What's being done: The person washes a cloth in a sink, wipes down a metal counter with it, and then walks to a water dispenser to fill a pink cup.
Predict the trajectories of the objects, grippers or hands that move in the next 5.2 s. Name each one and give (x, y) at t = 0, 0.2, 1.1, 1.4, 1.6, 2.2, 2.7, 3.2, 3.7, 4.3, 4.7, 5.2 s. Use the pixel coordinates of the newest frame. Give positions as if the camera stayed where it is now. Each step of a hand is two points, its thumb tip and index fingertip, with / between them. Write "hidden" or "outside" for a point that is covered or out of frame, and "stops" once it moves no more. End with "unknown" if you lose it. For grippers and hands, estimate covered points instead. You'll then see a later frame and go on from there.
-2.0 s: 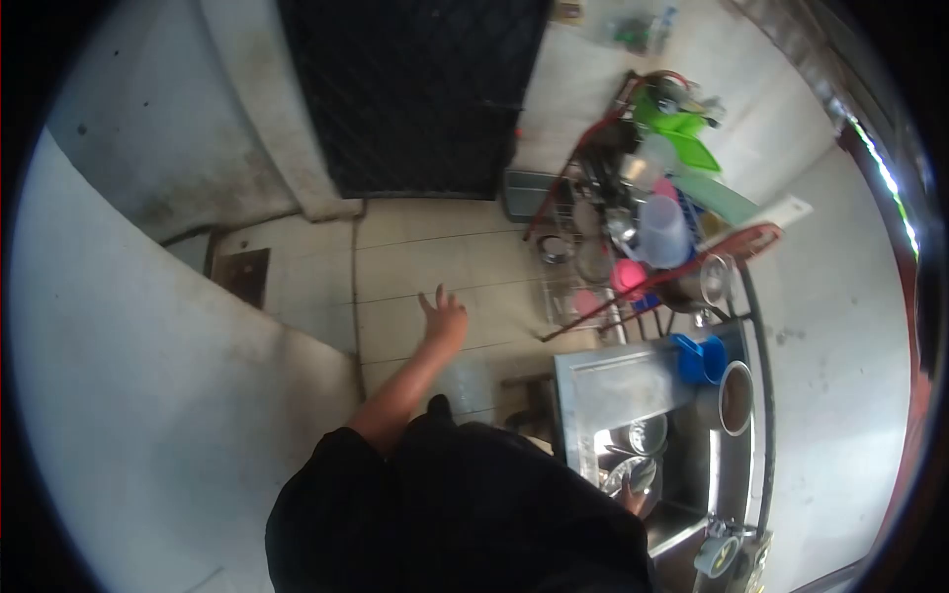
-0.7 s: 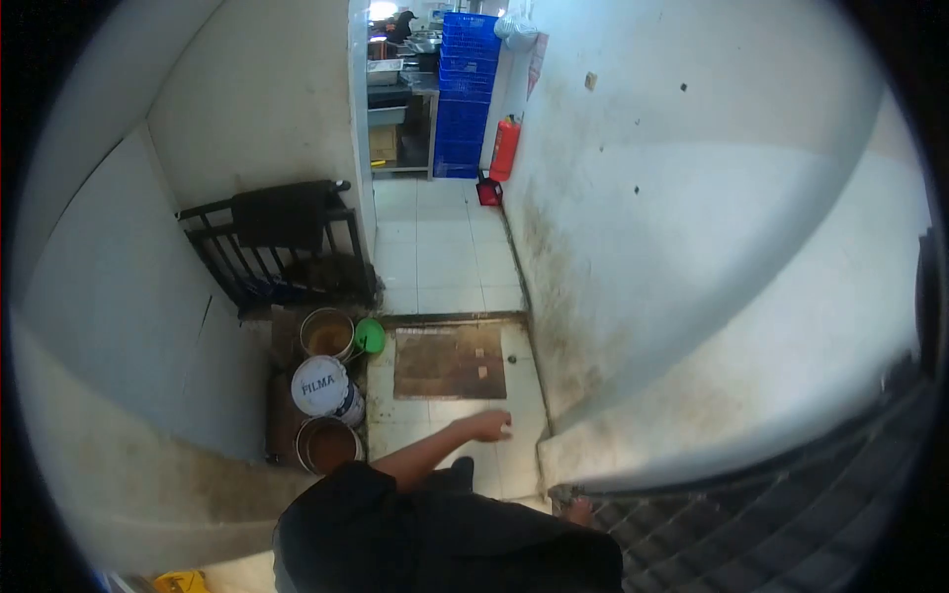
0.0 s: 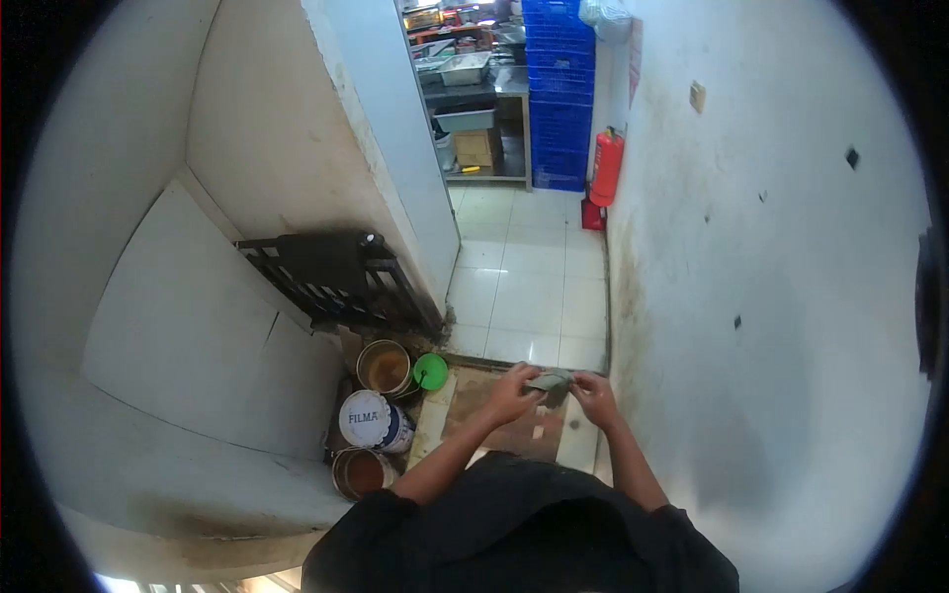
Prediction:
grey-green wiping cloth: (550, 384) (547, 328) (549, 104) (536, 78) (526, 65) (502, 56) (496, 48) (508, 79) (510, 69) (525, 99) (422, 82) (339, 92)
left hand: (538, 388)/(537, 374) (524, 327)/(521, 318) (547, 101)/(549, 100) (532, 74)/(532, 76) (519, 65)/(519, 67) (490, 57)/(491, 55) (489, 46)/(487, 49) (465, 63)/(462, 61) (444, 103)/(440, 105) (430, 135)/(429, 141) (392, 146)/(392, 151) (353, 150)/(355, 153)
right hand: (568, 383)/(569, 376) (572, 318)/(569, 312) (556, 105)/(555, 100) (547, 74)/(545, 74) (538, 62)/(536, 59) (519, 53)/(510, 49) (520, 45)/(515, 41) (502, 80)/(509, 76) (504, 67)/(507, 65) (522, 104)/(522, 104) (425, 78)/(427, 82) (348, 84)/(348, 86)

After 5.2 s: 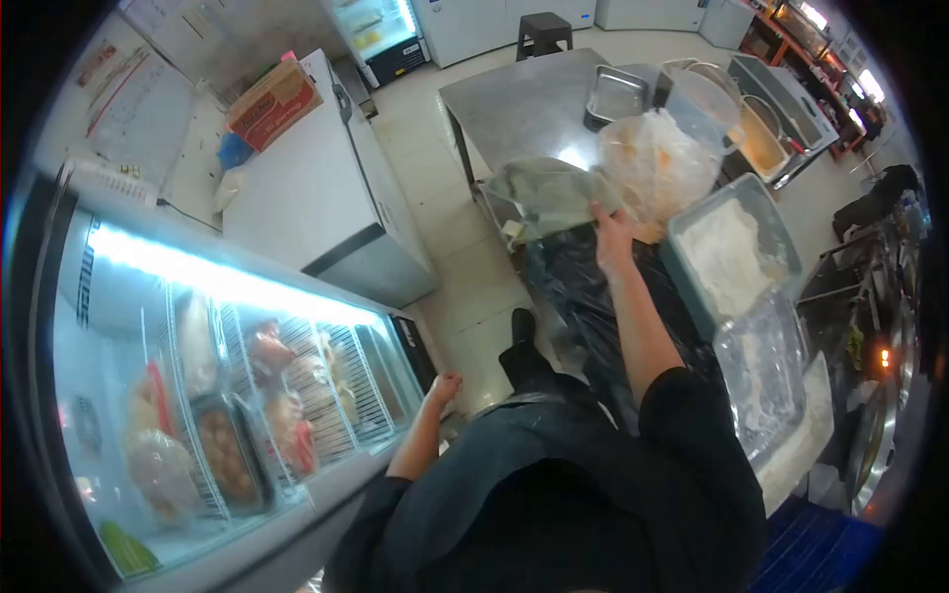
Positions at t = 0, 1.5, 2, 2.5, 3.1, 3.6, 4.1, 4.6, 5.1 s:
grey-green wiping cloth: (549, 197) (520, 82) (529, 70) (484, 96) (584, 50) (640, 67) (664, 75) (670, 77) (716, 85)
pale grey-green rag: hidden hidden hidden (705, 83) (705, 83) (705, 83) (705, 83) (705, 83) (725, 93)
left hand: (457, 373)/(459, 375) (310, 141)/(317, 144) (354, 49)/(357, 54) (407, 57)/(409, 62) (478, 38)/(477, 42) (509, 35)/(506, 38) (564, 24)/(561, 26) (632, 20)/(631, 25) (648, 29)/(645, 31)
right hand: (596, 202)/(596, 197) (522, 68)/(545, 68) (535, 63)/(554, 66) (494, 91)/(496, 102) (585, 50)/(600, 52) (646, 64)/(661, 70) (676, 76)/(689, 84) (670, 75)/(680, 83) (713, 80)/(721, 89)

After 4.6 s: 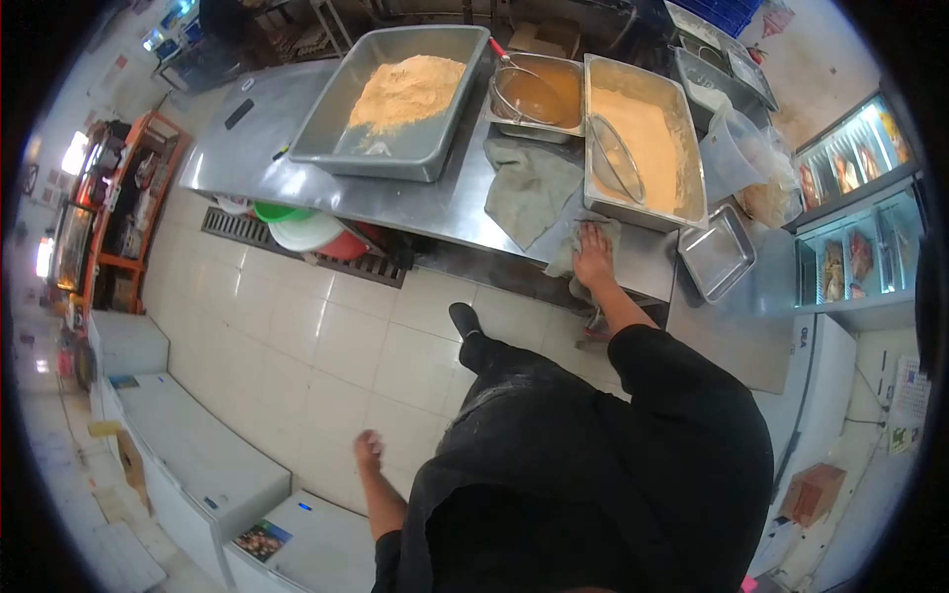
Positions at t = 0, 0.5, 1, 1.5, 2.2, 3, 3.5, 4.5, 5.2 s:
grey-green wiping cloth: (583, 245) (501, 178) (492, 166) (483, 193) hidden hidden hidden hidden hidden
pale grey-green rag: (529, 190) (520, 156) (504, 147) (508, 176) hidden hidden hidden hidden hidden
small thin band: hidden hidden hidden hidden (248, 163) (137, 176) (130, 139) (173, 82) (222, 31)
left hand: (367, 431)/(370, 426) (348, 399)/(350, 401) (341, 405)/(348, 406) (270, 353)/(275, 357) (184, 296)/(190, 298) (134, 215)/(136, 213) (127, 147)/(128, 138) (172, 82)/(174, 81) (221, 29)/(225, 30)
right hand: (576, 248)/(588, 222) (486, 190)/(505, 168) (465, 172)/(478, 148) (459, 197)/(477, 184) (246, 171)/(249, 166) (137, 174)/(138, 173) (130, 140)/(131, 138) (175, 81)/(176, 81) (220, 32)/(221, 31)

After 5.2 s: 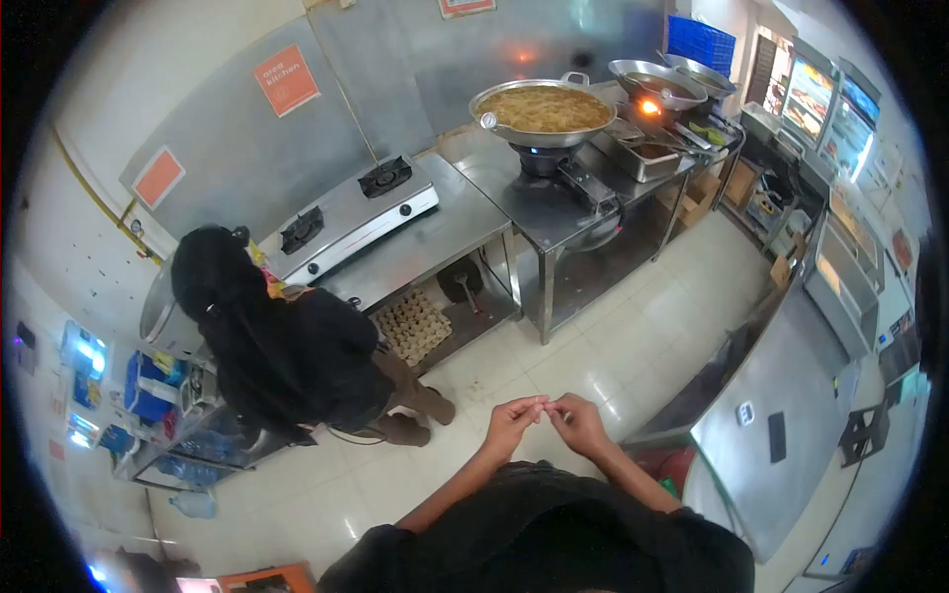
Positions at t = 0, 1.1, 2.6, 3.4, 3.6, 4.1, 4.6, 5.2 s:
small thin band: (546, 405) (540, 220) (499, 218) (475, 230) (470, 233) (520, 222) (635, 212) (696, 200)
left hand: (539, 402)/(546, 395) (527, 219)/(532, 218) (492, 219)/(497, 219) (469, 230)/(475, 233) (464, 237)/(468, 237) (514, 221)/(517, 223) (633, 210)/(634, 212) (693, 195)/(694, 198)
right hand: (551, 410)/(548, 405) (546, 221)/(541, 221) (507, 217)/(501, 215) (483, 235)/(478, 234) (473, 239)/(472, 241) (522, 231)/(522, 232) (638, 210)/(637, 210) (697, 201)/(696, 202)

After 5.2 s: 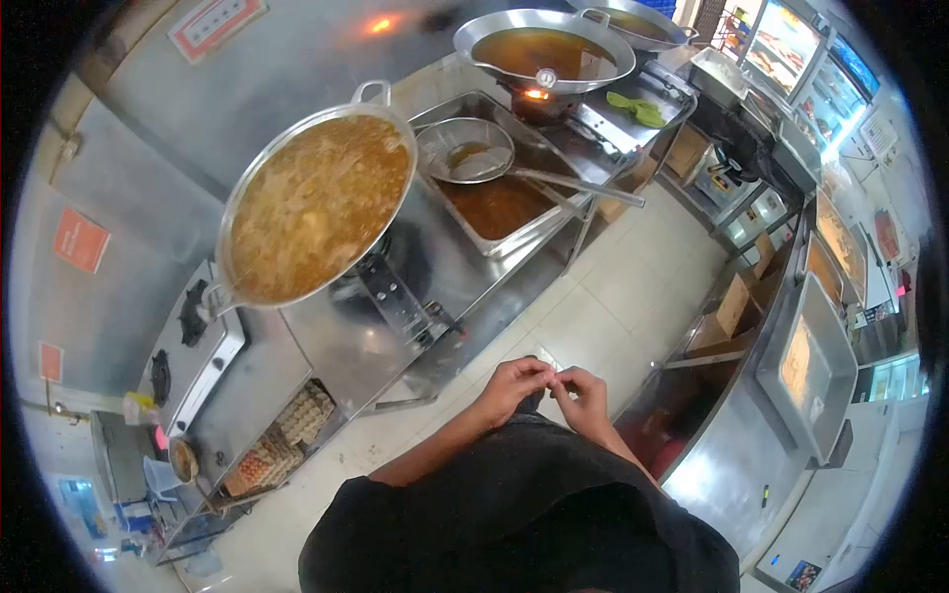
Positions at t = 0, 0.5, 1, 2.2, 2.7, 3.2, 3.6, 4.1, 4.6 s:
small thin band: (553, 375) (619, 252) (626, 194) (583, 207) (545, 238) hidden hidden hidden hidden
small mesh skimmer: (477, 160) (477, 160) (477, 160) (477, 160) (477, 160) (477, 160) (480, 161) (495, 137) (364, 90)
left hand: (547, 369)/(552, 366) (610, 243)/(615, 244) (619, 193)/(620, 193) (584, 212)/(582, 208) (546, 244)/(547, 242) (438, 356)/(439, 355) (419, 343)/(427, 346) (419, 338)/(427, 340) (424, 348)/(427, 346)
right hand: (554, 377)/(553, 376) (621, 249)/(621, 248) (631, 195)/(629, 192) (590, 211)/(587, 213) (555, 244)/(547, 241) (559, 212)/(551, 179) (565, 198)/(557, 181) (595, 181)/(585, 170) (472, 87)/(455, 78)

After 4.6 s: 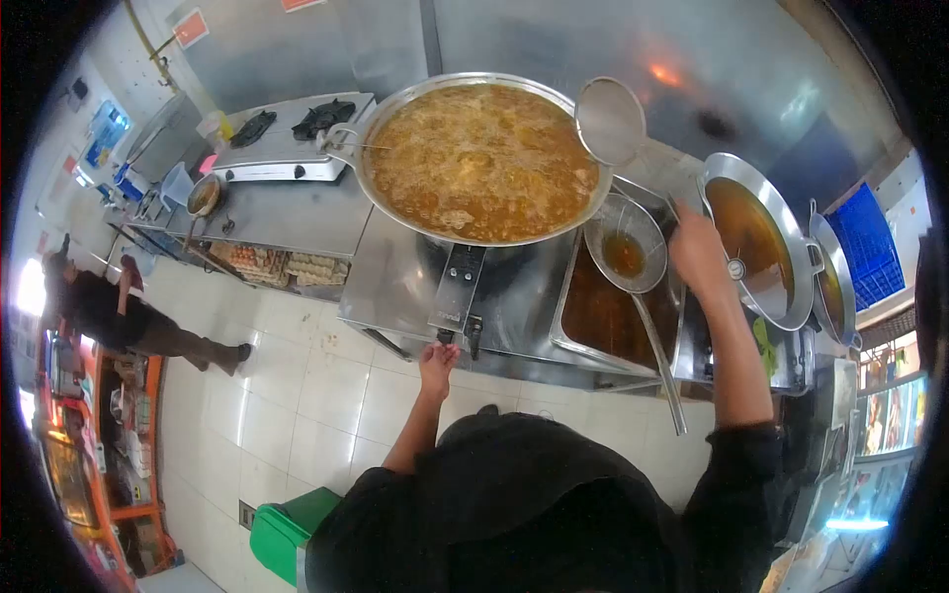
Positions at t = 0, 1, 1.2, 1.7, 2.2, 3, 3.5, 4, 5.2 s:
small mesh skimmer: (609, 122) (506, 149) (505, 147) (536, 128) (511, 130) (577, 144) hidden hidden hidden
left hand: (438, 339)/(442, 339) (410, 449)/(414, 449) (422, 466)/(427, 467) (445, 493)/(449, 494) (455, 506)/(458, 507) (410, 504)/(411, 504) (333, 474)/(334, 472) (265, 435)/(260, 425) (129, 512)/(132, 515)
right hand: (683, 227)/(679, 204) (556, 166)/(556, 167) (579, 174)/(580, 174) (620, 166)/(623, 166) (608, 202)/(604, 205) (713, 290)/(703, 252) (568, 371)/(578, 359) (299, 422)/(289, 410) (119, 505)/(119, 505)

